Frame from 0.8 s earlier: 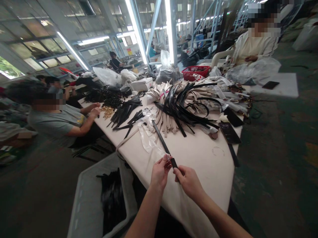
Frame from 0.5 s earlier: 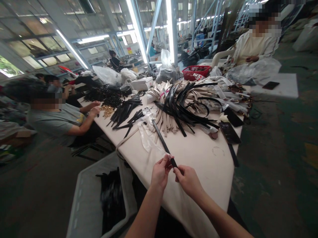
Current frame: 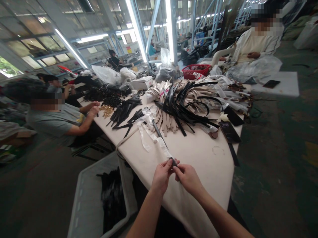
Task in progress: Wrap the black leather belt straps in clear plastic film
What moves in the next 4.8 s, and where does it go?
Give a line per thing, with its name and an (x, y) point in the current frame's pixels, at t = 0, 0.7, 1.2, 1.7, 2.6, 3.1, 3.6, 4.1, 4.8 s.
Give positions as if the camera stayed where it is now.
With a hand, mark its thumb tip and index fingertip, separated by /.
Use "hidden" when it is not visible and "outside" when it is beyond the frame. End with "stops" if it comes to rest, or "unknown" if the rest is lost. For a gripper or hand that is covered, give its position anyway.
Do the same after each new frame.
black leather belt strap: (172, 163) (174, 164) (174, 169) (174, 172) (177, 172) (172, 169) (167, 153) (154, 125) (162, 122)
clear plastic sleeve: (163, 148) (165, 154) (165, 154) (153, 150) (151, 146) (146, 146) (138, 158) (118, 157) (129, 148)
left hand: (172, 159)/(175, 161) (169, 162)/(173, 164) (167, 163)/(171, 164) (164, 161)/(166, 162) (166, 161)/(169, 162) (160, 160)/(163, 160) (159, 160)/(162, 162) (161, 156)/(166, 160) (158, 130)/(157, 119)
right hand: (174, 168)/(175, 177) (177, 172)/(178, 182) (177, 176)/(176, 179) (181, 177)/(180, 181) (185, 175)/(184, 182) (186, 178)/(186, 185) (181, 151)/(174, 147) (157, 120)/(159, 121) (168, 114)/(167, 113)

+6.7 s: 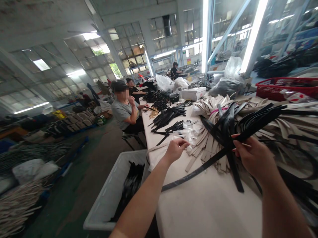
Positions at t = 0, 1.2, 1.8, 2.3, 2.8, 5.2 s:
black leather belt strap: (219, 155) (219, 156) (220, 154) (222, 152) (220, 214) (196, 219)
clear plastic sleeve: (176, 183) (175, 183) (193, 174) (190, 173) (168, 182) (173, 175)
left hand: (190, 144)/(189, 146) (181, 138)/(181, 140) (217, 160)/(218, 148) (210, 153)/(207, 154) (199, 196)/(202, 199) outside
right hand: (234, 143)/(232, 137) (236, 142)/(235, 137) (233, 140)/(231, 136) (233, 140)/(232, 138) outside (170, 150)/(171, 149)

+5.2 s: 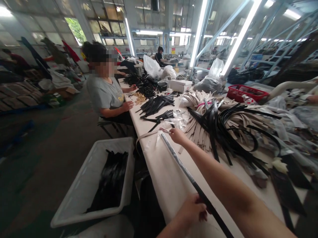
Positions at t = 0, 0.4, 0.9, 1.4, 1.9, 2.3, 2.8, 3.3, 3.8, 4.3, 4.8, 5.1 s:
black leather belt strap: (195, 185) (198, 187) (205, 185) (216, 203) (221, 198) (223, 200) (225, 202) (231, 204) (224, 198) (225, 199) (225, 202) (224, 205)
clear plastic sleeve: (175, 156) (175, 156) (178, 149) (181, 155) (186, 155) (188, 154) (188, 154) (192, 156) (194, 162) (194, 162) (195, 162) (197, 162)
pink thread snips: hidden hidden (253, 197) (244, 213) (262, 212) (262, 213) (265, 213) (265, 217) (280, 224) (269, 228) (257, 231) (248, 225)
left hand: (207, 211)/(211, 207) (208, 204)/(212, 208) (199, 188)/(210, 186) (216, 202)/(220, 205) (227, 194)/(224, 194) (225, 196)/(233, 199) (230, 202)/(227, 200) (233, 203)/(232, 204) (211, 205)/(213, 204) (207, 208)/(208, 209) (221, 202)/(222, 204) (221, 203)/(221, 204)
right hand: (170, 135)/(170, 134) (166, 131)/(167, 129) (243, 200)/(235, 195) (233, 225)/(228, 215) (248, 227)/(243, 217) (250, 230)/(243, 218) (253, 231)/(246, 220) (252, 233)/(247, 224) (268, 233)/(260, 215) outside/(271, 223) outside/(250, 228) (257, 236)/(246, 222)

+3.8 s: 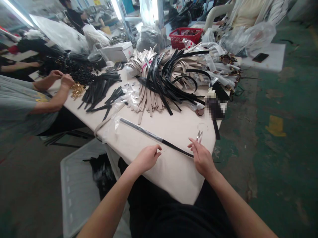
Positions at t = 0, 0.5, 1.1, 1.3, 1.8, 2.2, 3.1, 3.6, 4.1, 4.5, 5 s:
black leather belt strap: (166, 143) (166, 144) (168, 146) (168, 149) (167, 151) (166, 151) (162, 160) (161, 160) (161, 160) (164, 156) (164, 147)
clear plastic sleeve: (140, 130) (140, 130) (141, 129) (141, 128) (141, 129) (140, 129) (137, 135) (136, 136) (136, 135) (136, 130) (134, 129)
pink thread snips: (199, 138) (193, 144) (188, 150) (184, 150) (175, 149) (171, 150) (167, 159) (166, 159) (167, 158) (170, 157) (172, 151)
left hand: (159, 153)/(162, 151) (158, 157)/(160, 156) (168, 146)/(169, 147) (167, 147)/(168, 148) (165, 148)/(166, 148) (165, 148)/(165, 148) (159, 155)/(159, 155) (158, 156)/(159, 154) (158, 154)/(158, 154) (160, 145)/(160, 145) (160, 140)/(159, 142)
right hand: (193, 147)/(189, 139) (195, 156)/(193, 140) (192, 151)/(185, 150) (187, 153)/(184, 149) (178, 153)/(176, 147) (175, 154)/(173, 149) (173, 163)/(171, 158) (171, 163)/(169, 159) (172, 161)/(169, 158) (174, 163)/(173, 155) (175, 155)/(174, 149)

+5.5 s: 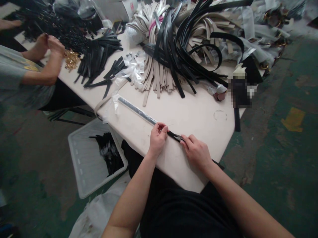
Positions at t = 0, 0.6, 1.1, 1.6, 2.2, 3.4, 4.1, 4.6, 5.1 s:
black leather belt strap: (170, 134) (169, 133) (163, 131) (163, 131) (164, 130) (160, 138) (164, 140) (170, 135) (160, 145)
clear plastic sleeve: (136, 110) (135, 109) (135, 113) (135, 113) (125, 115) (145, 142) (147, 145) (168, 138) (169, 145)
pink thread snips: (178, 138) (185, 137) (186, 124) (180, 116) (185, 116) stops
left hand: (168, 127)/(166, 128) (162, 122)/(160, 123) (109, 63)/(105, 66) unknown
right hand: (183, 143)/(181, 136) (186, 141)/(185, 134) (188, 128)/(186, 124) (180, 120)/(180, 115) (178, 140)/(178, 142) (186, 145)/(188, 150) (191, 145)/(194, 150) (208, 130)/(206, 126) (115, 161)/(117, 157)

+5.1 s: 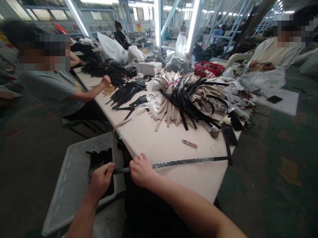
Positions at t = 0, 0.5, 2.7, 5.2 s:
black leather belt strap: (169, 164) (152, 149) (166, 149) (166, 149)
clear plastic sleeve: (179, 162) (180, 154) (176, 150) (176, 150)
left hand: (113, 166)/(112, 174) (113, 138)/(112, 143) (132, 145)/(131, 140) unknown
right hand: (134, 169)/(134, 166) (194, 159)/(194, 157) (145, 93)/(147, 96) (150, 168)/(145, 168)

